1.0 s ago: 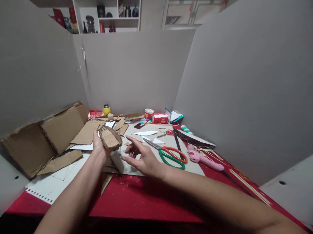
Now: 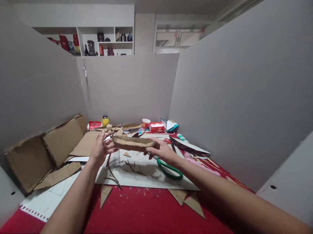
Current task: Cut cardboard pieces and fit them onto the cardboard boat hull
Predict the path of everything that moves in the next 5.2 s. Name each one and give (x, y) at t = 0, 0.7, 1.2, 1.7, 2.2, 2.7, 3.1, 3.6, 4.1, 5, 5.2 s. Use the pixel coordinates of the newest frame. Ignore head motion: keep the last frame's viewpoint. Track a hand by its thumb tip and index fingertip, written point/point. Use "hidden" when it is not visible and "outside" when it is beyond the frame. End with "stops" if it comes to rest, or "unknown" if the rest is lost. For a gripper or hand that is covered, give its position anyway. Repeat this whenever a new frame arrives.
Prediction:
cardboard boat hull: (134, 143) (131, 160) (137, 170) (138, 173) (138, 173) (137, 173) (137, 173) (136, 176) (137, 174) (130, 159) (136, 168)
left hand: (105, 131)/(114, 132) (121, 149)/(121, 147) (127, 154)/(129, 152) (128, 153)/(128, 157) (126, 154)/(127, 158) (127, 151)/(129, 157) (127, 153)/(129, 156) (126, 153)/(129, 157) (125, 152)/(125, 158) (125, 150)/(126, 151) (128, 152)/(128, 152)
right hand: (145, 150)/(142, 140) (143, 154)/(140, 148) (129, 156)/(127, 157) (129, 159)/(129, 160) (128, 160)/(130, 160) (128, 160)/(129, 160) (128, 160)/(129, 160) (127, 160)/(129, 161) (126, 159)/(127, 161) (127, 163)/(128, 147) (132, 155)/(128, 157)

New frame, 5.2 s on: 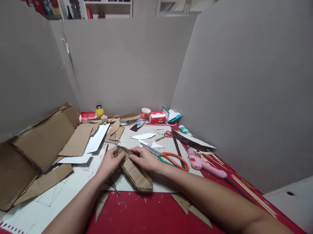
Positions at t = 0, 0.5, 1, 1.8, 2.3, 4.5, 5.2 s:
cardboard boat hull: (134, 172) (136, 173) (135, 175) (136, 174) (136, 171) (125, 154) (127, 155)
left hand: (125, 154)/(126, 153) (128, 155)/(128, 154) (128, 158)/(127, 155) (127, 154)/(129, 156) (127, 151)/(127, 151) (114, 154)/(114, 145) (124, 160)/(127, 150)
right hand: (130, 157)/(125, 158) (131, 158)/(130, 161) (130, 160)/(129, 163) (130, 160)/(127, 161) (128, 159)/(128, 158) (142, 155)/(138, 156) (136, 164)/(129, 155)

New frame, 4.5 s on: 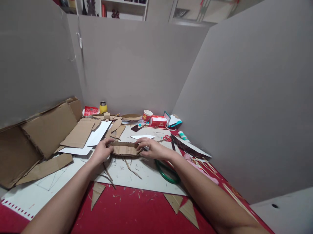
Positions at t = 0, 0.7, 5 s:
cardboard boat hull: (125, 150) (127, 151) (133, 142)
flat cardboard piece with printed characters: (79, 134) (79, 134) (84, 127)
left hand: (114, 149)/(115, 141) (123, 156)/(127, 147) (95, 134)/(92, 127)
right hand: (141, 153)/(137, 153) (134, 161)/(129, 152) unknown

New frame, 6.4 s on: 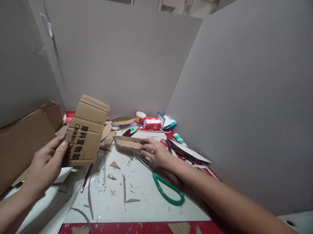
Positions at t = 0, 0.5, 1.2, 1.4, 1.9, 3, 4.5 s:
cardboard boat hull: (131, 146) (134, 139) (138, 142) stops
flat cardboard piece with printed characters: (86, 131) (111, 148) (123, 166) (122, 172) (121, 174) (120, 176) (118, 180)
large folded cardboard box sheet: (22, 143) (22, 143) outside outside outside outside outside
left hand: (72, 143)/(74, 136) (99, 156)/(101, 145) (68, 145)/(72, 139) (30, 140)/(35, 128) (39, 132)/(38, 127) (18, 130)/(17, 125) unknown
right hand: (141, 152)/(139, 152) (138, 146)/(134, 140) (126, 160)/(122, 157) (124, 165)/(119, 164) (124, 167)/(120, 167) (122, 169)/(120, 174) (122, 172)/(123, 182)

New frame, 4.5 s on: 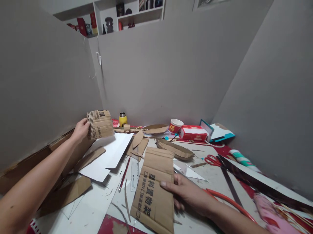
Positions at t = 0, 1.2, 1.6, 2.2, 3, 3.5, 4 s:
flat cardboard piece with printed characters: (155, 189) hidden hidden hidden hidden hidden (94, 158)
ribbed corrugated cardboard square: hidden (115, 133) (166, 160) (170, 187) (174, 176) (170, 183) (170, 184)
large folded cardboard box sheet: (54, 159) (54, 159) (54, 159) (54, 159) (54, 159) (69, 169) (54, 162)
right hand: (160, 182)/(160, 193) (143, 150)/(137, 146) (182, 169)/(170, 162) (201, 184)/(188, 169) (190, 171)/(189, 178) (181, 180)/(177, 183) (182, 180)/(175, 183)

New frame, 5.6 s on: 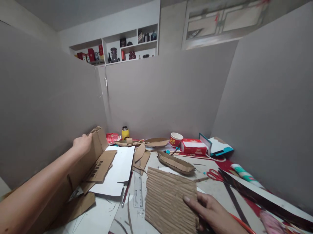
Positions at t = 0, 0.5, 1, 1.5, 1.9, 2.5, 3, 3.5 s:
ribbed corrugated cardboard square: (171, 201) (171, 200) (171, 204) (164, 214) (164, 214) (164, 214) (169, 211) (185, 175)
large folded cardboard box sheet: hidden (69, 181) (110, 146) stops
right hand: (181, 197)/(181, 204) (181, 196)/(181, 203) (182, 194)/(179, 199) (192, 194)/(187, 187) (196, 196)/(195, 199) (199, 221)/(198, 227) (189, 190)/(187, 179) (199, 177)/(192, 176)

